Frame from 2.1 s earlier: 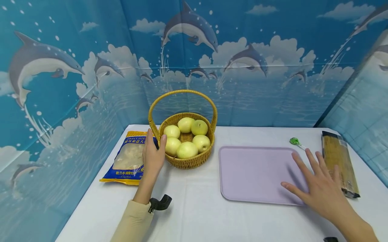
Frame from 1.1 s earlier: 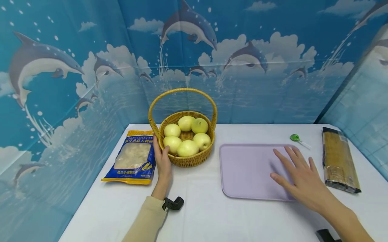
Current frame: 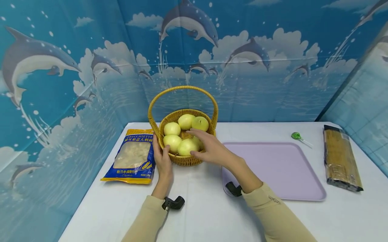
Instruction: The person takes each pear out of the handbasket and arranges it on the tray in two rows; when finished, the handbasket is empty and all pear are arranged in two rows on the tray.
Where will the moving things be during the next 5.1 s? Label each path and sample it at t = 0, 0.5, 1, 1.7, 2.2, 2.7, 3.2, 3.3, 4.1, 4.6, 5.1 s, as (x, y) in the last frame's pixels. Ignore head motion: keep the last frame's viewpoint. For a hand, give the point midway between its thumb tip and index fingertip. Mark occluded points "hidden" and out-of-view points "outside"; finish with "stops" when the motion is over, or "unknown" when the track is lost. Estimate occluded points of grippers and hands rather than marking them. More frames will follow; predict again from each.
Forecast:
yellow-green pear: (188, 147) (187, 147) (187, 147) (186, 145) (198, 141) (211, 142) (229, 144) (231, 145) stops
right hand: (194, 142) (190, 146) (189, 147) (189, 144) (201, 136) (217, 137) (236, 138) (237, 141) (241, 140) (238, 142) (241, 139)

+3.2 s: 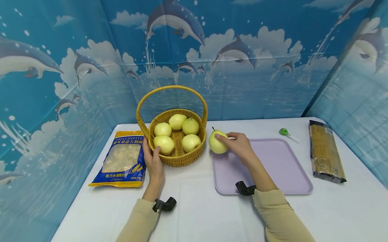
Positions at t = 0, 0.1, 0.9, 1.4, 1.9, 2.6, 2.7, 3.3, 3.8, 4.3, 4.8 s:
right hand: (226, 136) (227, 138) (231, 138) (229, 140) (231, 136) (217, 133) (215, 135) (201, 139) (177, 138) (168, 140) (167, 142)

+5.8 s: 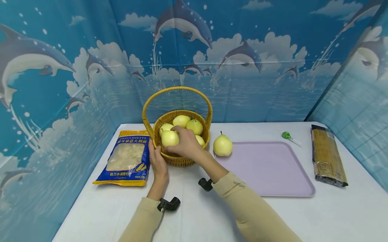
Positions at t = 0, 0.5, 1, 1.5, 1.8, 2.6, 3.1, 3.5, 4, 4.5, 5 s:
yellow-green pear: (170, 138) (185, 139) (218, 147) (249, 139) (254, 145) (248, 148) (249, 147) stops
right hand: (174, 138) (188, 139) (222, 145) (254, 136) (259, 142) (256, 142) (255, 144) (258, 142) (262, 137) (258, 135) (243, 137)

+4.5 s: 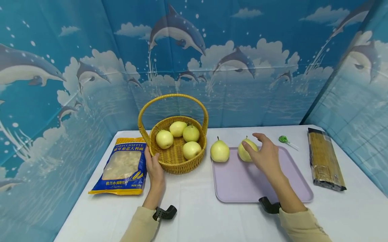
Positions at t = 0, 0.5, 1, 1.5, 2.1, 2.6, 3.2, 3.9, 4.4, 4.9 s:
right hand: (254, 138) (240, 141) (231, 145) (228, 148) (203, 142) (176, 136) (168, 134) (167, 141) (167, 141) (175, 136)

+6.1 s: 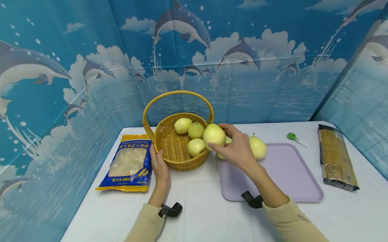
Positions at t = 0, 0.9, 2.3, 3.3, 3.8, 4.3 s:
yellow-green pear: (214, 136) (268, 133) (284, 144) (289, 145) stops
right hand: (220, 135) (274, 130) (291, 140) (273, 132) (262, 134) (238, 142)

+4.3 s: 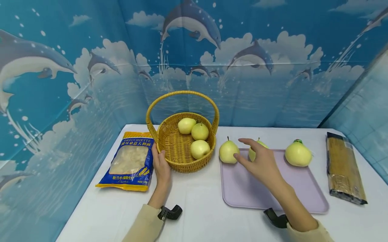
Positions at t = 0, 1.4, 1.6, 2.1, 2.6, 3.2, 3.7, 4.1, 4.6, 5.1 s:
yellow-green pear: (200, 149) (193, 150) (190, 152) (189, 147) (205, 153) (232, 175) (235, 188) stops
right hand: (243, 148) (198, 153) (194, 155) (194, 144) (210, 149) (238, 171) (239, 183) (240, 186) (241, 183) (245, 175)

